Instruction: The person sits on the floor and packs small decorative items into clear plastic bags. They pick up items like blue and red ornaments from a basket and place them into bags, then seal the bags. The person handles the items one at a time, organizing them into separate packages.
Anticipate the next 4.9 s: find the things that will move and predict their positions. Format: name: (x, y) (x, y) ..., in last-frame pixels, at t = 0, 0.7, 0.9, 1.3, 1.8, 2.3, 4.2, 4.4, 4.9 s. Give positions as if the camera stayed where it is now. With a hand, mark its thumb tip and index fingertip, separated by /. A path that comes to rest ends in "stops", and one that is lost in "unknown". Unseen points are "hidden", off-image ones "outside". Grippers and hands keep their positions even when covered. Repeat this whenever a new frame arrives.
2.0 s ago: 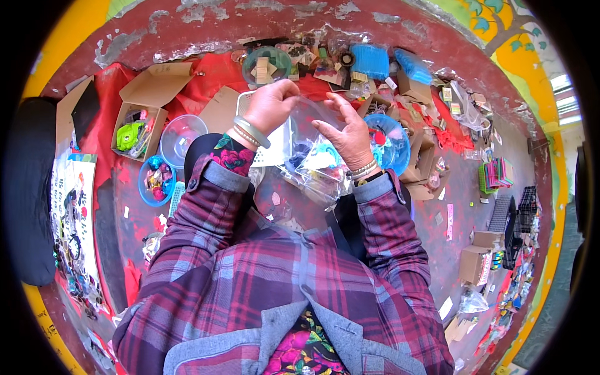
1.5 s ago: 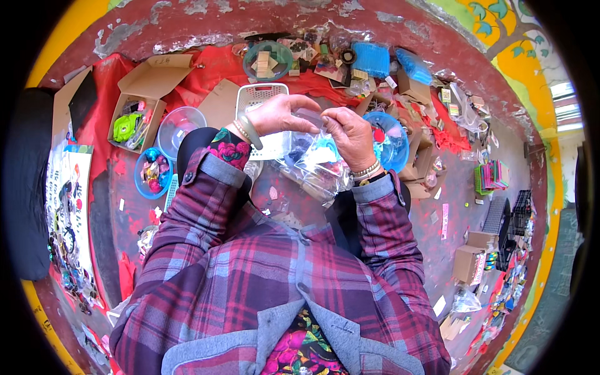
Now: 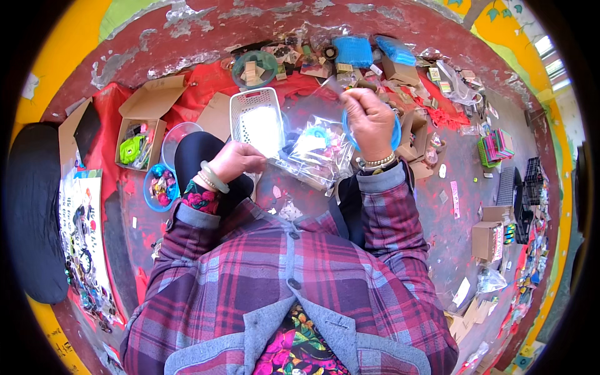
clear zip bag: (305, 122) (312, 118) (310, 105) (297, 112) (296, 121) (289, 119) (312, 146) (313, 156) (314, 164)
blue frilly hair tie: (367, 126) (367, 126) (367, 126) (367, 126) (367, 126) (367, 126) (367, 126) (372, 121) (319, 116)
left hand: (260, 159)/(262, 161) (293, 127)/(297, 119) (282, 110)/(288, 107) (284, 117)/(293, 111) (287, 119)/(294, 115) (275, 112)/(281, 110) (300, 137)/(301, 139) (302, 149)/(300, 153) (305, 155)/(301, 156)
right hand: (345, 97)/(346, 95) (352, 91)/(353, 79) (349, 99)/(353, 84) (311, 116)/(309, 102) (299, 131)/(296, 124) (286, 142)/(284, 137) (376, 142)/(375, 141) (380, 135)/(378, 130) (308, 121)/(321, 119)

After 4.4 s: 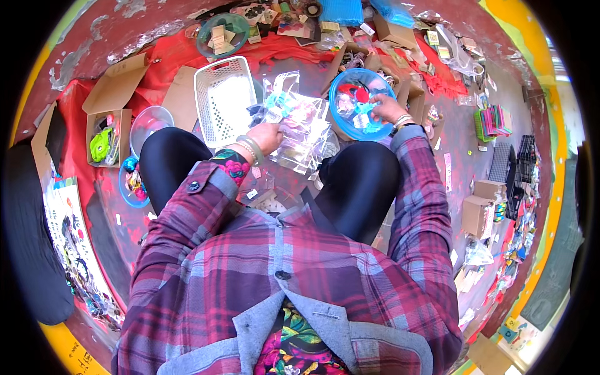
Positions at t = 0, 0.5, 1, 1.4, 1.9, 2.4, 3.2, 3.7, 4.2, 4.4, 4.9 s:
clear zip bag: (292, 139) (295, 146) (293, 155) (276, 155) (271, 152) (263, 138) (257, 133) (257, 131) (254, 130) (256, 131) (261, 132)
blue frilly hair tie: (367, 112) (300, 109) (280, 123) (263, 122) (251, 109) (239, 98) (196, 171) (198, 162) (197, 172) (201, 170) (207, 172)
packet of blue and pink hair ties: (279, 103) (279, 103) (259, 123) (250, 126) (245, 121) (233, 123) hidden hidden hidden hidden hidden
left hand: (280, 133)/(278, 135) (283, 137)/(280, 137) (276, 163)/(277, 160) (269, 181)/(268, 177) (265, 177)/(264, 173) (244, 148)/(245, 146) (246, 127)/(248, 130) (252, 126)/(257, 121) (248, 122)/(258, 113) (249, 121)/(260, 117) (264, 143)/(259, 123)
right hand: (372, 111)/(370, 103) (285, 98)/(302, 92) (279, 114)/(288, 111) (262, 108)/(274, 104) (254, 92)/(261, 99) (272, 72)/(270, 72) (274, 121)/(263, 114) (270, 115)/(266, 107) (262, 129)/(256, 123) (264, 127)/(261, 122) (268, 119)/(270, 115)

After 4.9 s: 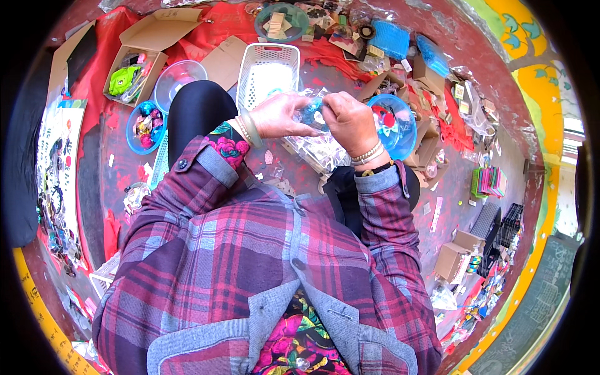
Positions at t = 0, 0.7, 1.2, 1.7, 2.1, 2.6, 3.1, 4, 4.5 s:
clear zip bag: (313, 114) (311, 125) (310, 128) (311, 130) (308, 129) (308, 101) (325, 93) (324, 99) (318, 99)
left hand: (312, 125)/(311, 107) (314, 125)/(319, 114) (317, 125)/(324, 109) (317, 121)/(323, 108) (315, 120)/(322, 110) (300, 88)/(305, 84) (310, 95)/(315, 94) (304, 81)/(308, 76) (293, 74)/(307, 75)
right hand: (326, 106)/(329, 103) (326, 116)/(325, 115) (326, 117)/(317, 112) (338, 124)/(323, 112) (329, 134)/(318, 134) (332, 96)/(336, 83) (343, 87)/(336, 84) (349, 85)/(340, 86) (353, 83)/(345, 83)

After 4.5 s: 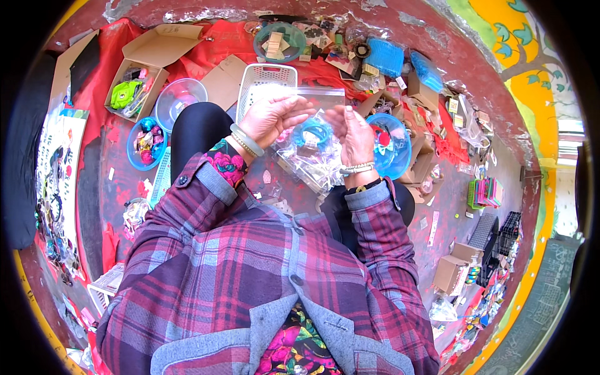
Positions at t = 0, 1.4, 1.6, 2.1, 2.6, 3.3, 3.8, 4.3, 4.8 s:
clear zip bag: (315, 122) (330, 180) (331, 186) (342, 191) (355, 199) (357, 203) (350, 210) (348, 213) (351, 197)
blue frilly hair tie: (311, 136) (328, 184) (331, 187) (340, 192) (359, 203) (358, 208) (344, 217) (344, 219) (344, 196)
left hand: (292, 97)/(305, 99) (324, 159)/(337, 155) (314, 153)/(328, 152) (325, 160)/(339, 157) (339, 166)/(353, 167) (341, 178)/(355, 175) (335, 178)/(348, 174) (329, 170)/(339, 179) (332, 180)/(348, 152)
right hand: (349, 106)/(341, 106) (438, 200)/(436, 198) (446, 254)/(444, 251) (400, 293)/(405, 288) (423, 243)/(435, 223) (390, 205)/(389, 195) (389, 212)/(385, 199) (394, 214)/(385, 212) (404, 204)/(410, 175)

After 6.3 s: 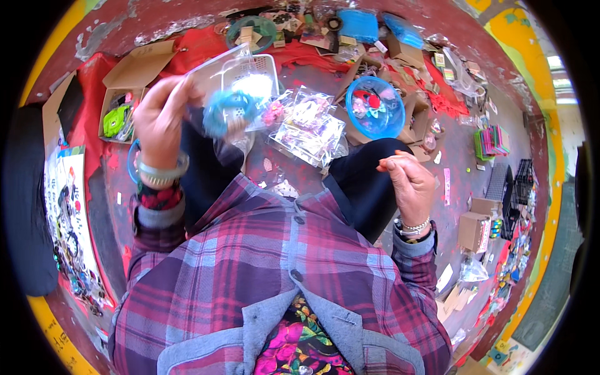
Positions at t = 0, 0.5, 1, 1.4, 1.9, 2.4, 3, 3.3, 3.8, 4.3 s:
clear zip bag: (228, 96) (243, 99) hidden hidden hidden hidden hidden hidden hidden hidden
blue frilly hair tie: (230, 112) (245, 107) hidden hidden hidden hidden hidden hidden hidden hidden
left hand: (187, 83)/(195, 81) (226, 86)/(223, 89) (228, 127)/(225, 128) (215, 135)/(211, 134) (213, 85)/(222, 87) (222, 60)/(225, 61) (250, 87)/(246, 79) (246, 83)/(246, 79) (247, 81)/(247, 83) (245, 66)/(245, 66)
right hand: (385, 162)/(384, 166) (328, 156)/(330, 159) (322, 160)/(326, 164) (314, 165)/(321, 169) (299, 183)/(311, 185) (306, 182)/(311, 177) (317, 172)/(320, 170) (317, 172)/(321, 169) (315, 177)/(320, 174) (310, 179)/(316, 177)

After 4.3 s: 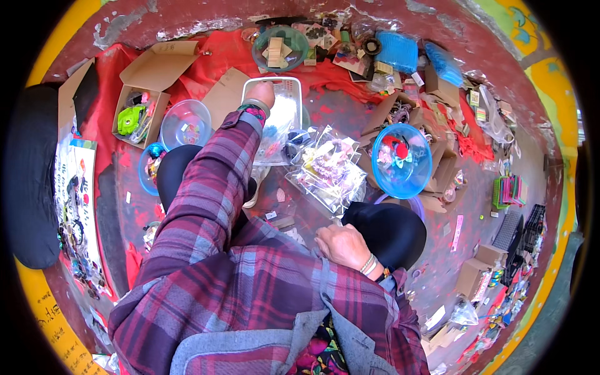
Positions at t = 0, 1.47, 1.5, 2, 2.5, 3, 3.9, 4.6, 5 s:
second clear zip bag: (279, 114) (329, 178) (329, 178) (328, 179) (342, 206) (342, 208) (329, 206) (336, 167) (335, 165)
pink hair ornament: (385, 156) (385, 156) (385, 156) (385, 156) (385, 156) (385, 156) (385, 156) (385, 156) (406, 154)
left hand: (268, 88)/(268, 88) (256, 148)/(268, 146) (258, 148)/(270, 146) (258, 146)/(268, 142) (318, 215)/(328, 175) (323, 219)/(352, 189) (314, 197)/(324, 190) (319, 154)/(324, 150) (320, 151)/(322, 147)
right hand: (318, 241)/(325, 239) (378, 200)/(363, 189) (379, 200)/(366, 192) (377, 204)/(371, 197) (376, 203)/(369, 202) (332, 223)/(329, 219) (339, 228)/(332, 217) (387, 157)/(388, 168) (406, 163)/(405, 164)

